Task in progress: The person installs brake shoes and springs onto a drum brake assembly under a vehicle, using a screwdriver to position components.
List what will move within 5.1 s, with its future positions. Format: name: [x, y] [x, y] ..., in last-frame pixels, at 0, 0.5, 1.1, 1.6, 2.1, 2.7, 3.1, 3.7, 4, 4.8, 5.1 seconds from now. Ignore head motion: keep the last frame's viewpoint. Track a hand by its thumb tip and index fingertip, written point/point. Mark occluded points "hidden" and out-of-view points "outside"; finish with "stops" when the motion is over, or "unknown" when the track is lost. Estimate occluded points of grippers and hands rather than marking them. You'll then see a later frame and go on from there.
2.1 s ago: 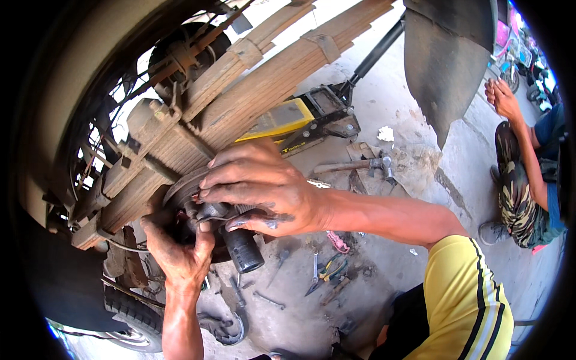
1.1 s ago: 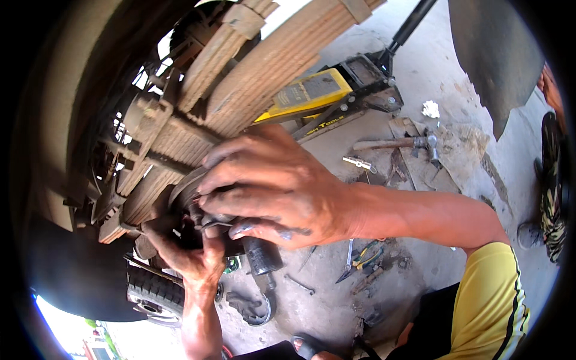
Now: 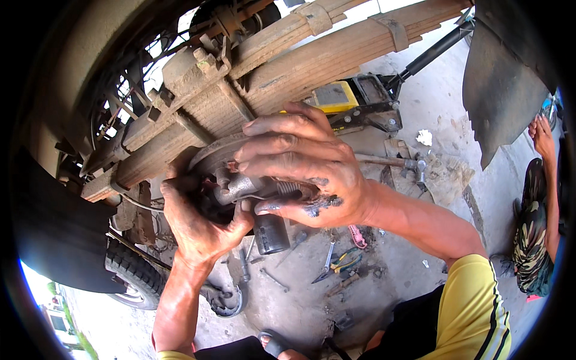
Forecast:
black-handled screwdriver: [293, 247] [293, 247] [293, 247] [293, 247] [293, 247] [293, 247] [293, 247] [293, 247] [293, 247] [304, 247] [307, 247]
rusty curved brake shoe: [200, 193] [202, 192] [204, 193] [202, 193] [184, 194] [193, 199] [196, 197] [188, 176] hidden hidden hidden
rusty curved brake shoe with lever: [307, 190] [309, 188] [310, 193] hidden hidden hidden hidden [317, 167] stops
coiled brake return spring: [285, 187] [288, 187] [287, 185] [284, 184] [273, 185] hidden hidden [286, 183] stops
left hand: [253, 199]/[196, 175] [246, 195]/[195, 173] [238, 188]/[188, 152] [233, 189]/[188, 163] [212, 188]/[165, 157] [228, 191]/[184, 172] [233, 191]/[184, 159] [222, 174]/[181, 146] [234, 166]/[194, 146] [231, 174]/[189, 161] [236, 184]/[197, 167]
right hand: [268, 208]/[247, 178] [268, 209]/[246, 177] [278, 198]/[248, 176] [267, 201]/[244, 176] [267, 202]/[255, 168] [261, 200]/[261, 185] [259, 203]/[265, 193] [343, 245]/[334, 237] [355, 266]/[344, 262] [307, 247]/[301, 243] [319, 253]/[315, 243]

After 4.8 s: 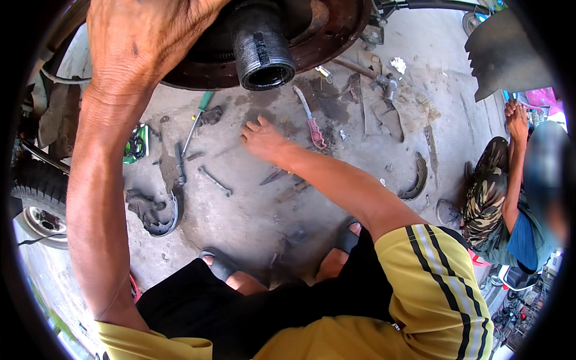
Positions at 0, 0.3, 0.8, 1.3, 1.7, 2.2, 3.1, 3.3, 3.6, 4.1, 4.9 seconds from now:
black-handled screwdriver: [255, 137] [260, 137] [408, 89] [388, 50] [363, 32] [336, 31] outside outside hidden hidden outside
right hand: [253, 143]/[246, 138] [267, 151]/[263, 140] [369, 130]/[362, 89] [352, 93]/[344, 54] [338, 76]/[330, 37] [320, 69]/[307, 37] [344, 69]/outside [354, 81]/outside [369, 113]/[328, 0] [371, 122]/[332, 0] [392, 97]/outside

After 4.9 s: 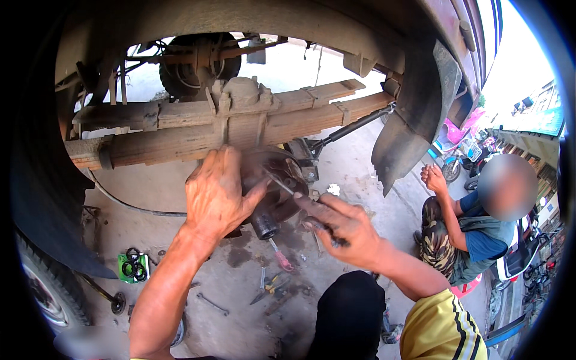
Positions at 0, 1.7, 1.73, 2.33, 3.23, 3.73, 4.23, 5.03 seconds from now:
black-handled screwdriver: [293, 193] [296, 185] [296, 184] [259, 159] [305, 194] [280, 185] [280, 195] [316, 168]
rusty curved brake shoe: hidden hidden hidden hidden [227, 177] [214, 176] [195, 177] [198, 163]
rusty curved brake shoe with lever: [293, 174] [293, 174] [293, 174] [293, 174] [293, 174] [299, 179] [292, 177] [301, 192]
left hand: [261, 184]/[234, 163] [255, 192]/[236, 165] [256, 192]/[236, 165] [251, 179]/[236, 157] [240, 178]/[222, 170] [230, 178]/[215, 165] [215, 177]/[197, 166] [220, 162]/[203, 151]
right hand: [318, 230]/[301, 199] [330, 210]/[307, 192] [333, 209]/[306, 191] [271, 136]/[273, 116] [308, 210]/[313, 201] [285, 191]/[295, 163] [276, 192]/[286, 170] [297, 171]/[295, 164]

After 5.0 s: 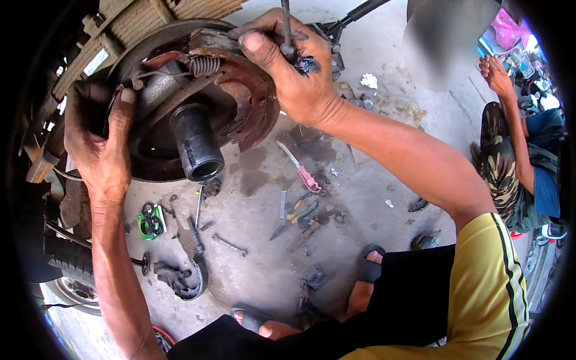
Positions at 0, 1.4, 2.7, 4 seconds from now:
black-handled screwdriver: [286, 31] [299, 35] [315, 40] [191, 112]
rusty curved brake shoe: [99, 108] [101, 109] [126, 113] [141, 105]
rusty curved brake shoe with lever: [252, 79] [252, 91] [235, 65] [126, 48]
left hand: [123, 89]/[107, 89] [110, 103]/[93, 72] [125, 102]/[119, 93] [138, 111]/[126, 105]
right hand: [239, 45]/[247, 38] [259, 28]/[241, 30] [260, 47]/[259, 47] [193, 99]/[170, 33]

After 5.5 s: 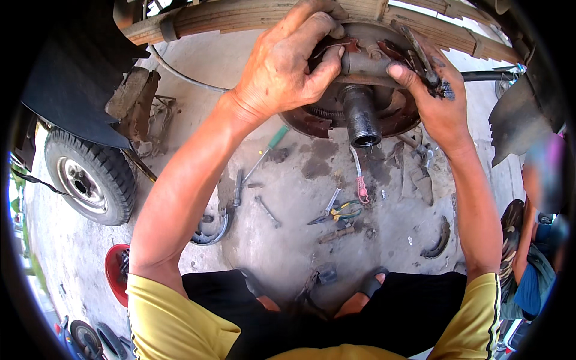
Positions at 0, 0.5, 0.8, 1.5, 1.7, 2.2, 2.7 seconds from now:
black-handled screwdriver: [421, 58] [416, 63] [418, 68] [427, 70] [434, 71] [450, 71] [408, 73]
rusty curved brake shoe: [322, 52] [322, 49] [317, 53] [297, 73] stops
left hand: [337, 51]/[335, 30] [337, 51]/[341, 32] [337, 58]/[336, 33] [277, 62]/[269, 33] [233, 101]/[231, 95] [230, 147]/[231, 143] [226, 150]/[223, 146]
right hand: [392, 70]/[401, 38] [388, 69]/[397, 36] [387, 71]/[399, 36] [385, 72]/[399, 37] [389, 72]/[400, 33] [391, 75]/[404, 32] [378, 81]/[394, 34]

